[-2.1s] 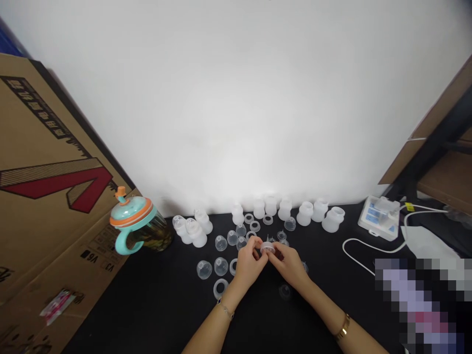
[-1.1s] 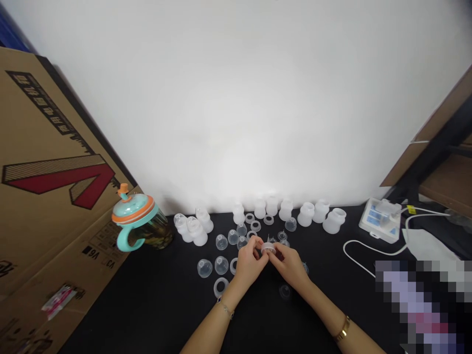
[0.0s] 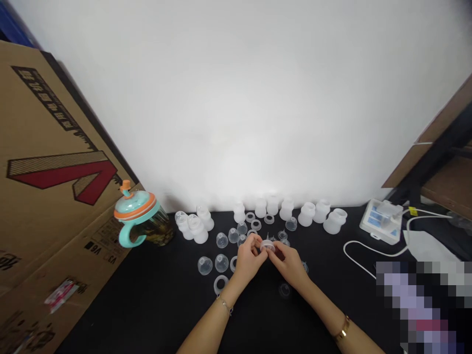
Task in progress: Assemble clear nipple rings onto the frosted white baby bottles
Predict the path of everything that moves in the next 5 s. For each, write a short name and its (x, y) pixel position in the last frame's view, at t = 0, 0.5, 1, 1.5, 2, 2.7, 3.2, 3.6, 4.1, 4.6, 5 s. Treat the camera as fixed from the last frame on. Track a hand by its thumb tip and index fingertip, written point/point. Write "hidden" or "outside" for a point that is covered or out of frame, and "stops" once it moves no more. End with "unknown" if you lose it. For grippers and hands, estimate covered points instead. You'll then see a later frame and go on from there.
left hand: (265, 249)/(263, 245) (264, 241)/(259, 240) (263, 239)/(260, 239) (262, 241)/(259, 240) (264, 243)/(265, 243) (267, 246)/(268, 244) stops
right hand: (269, 249)/(268, 255) (270, 245)/(266, 246) (270, 247)/(266, 247) (270, 247)/(266, 248) (271, 246)/(267, 242) stops

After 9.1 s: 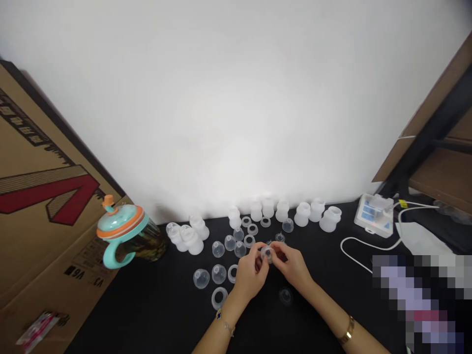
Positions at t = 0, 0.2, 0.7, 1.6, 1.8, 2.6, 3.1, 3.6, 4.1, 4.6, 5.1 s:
left hand: (267, 256)/(269, 250) (267, 254)/(265, 244) (266, 253)/(265, 244) (265, 253)/(262, 240) (263, 252)/(261, 239) (265, 253)/(268, 253) (264, 253)/(267, 256) (264, 253)/(266, 258) stops
right hand: (271, 252)/(268, 250) (271, 250)/(269, 249) (273, 251)/(267, 246) (269, 252)/(268, 249) (269, 254)/(266, 251) (268, 253)/(269, 260) (268, 253)/(270, 261) (268, 253)/(273, 263) (268, 253)/(274, 263) (267, 253)/(273, 264) (268, 251)/(264, 245)

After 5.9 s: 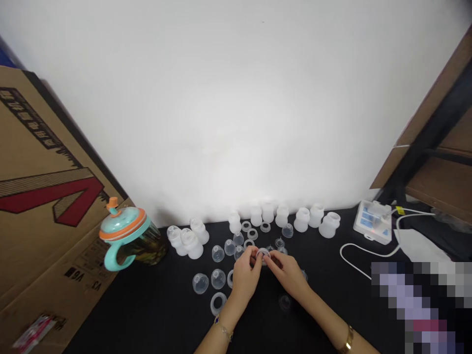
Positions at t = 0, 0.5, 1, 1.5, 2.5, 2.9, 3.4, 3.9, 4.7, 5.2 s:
right hand: (265, 256)/(266, 265) (265, 258)/(264, 265) (266, 258)/(267, 266) (267, 256)/(267, 265) (267, 256)/(269, 267) (268, 257)/(269, 267) (268, 256)/(269, 267) (267, 257)/(266, 260) (266, 256)/(263, 254) (267, 257)/(263, 255)

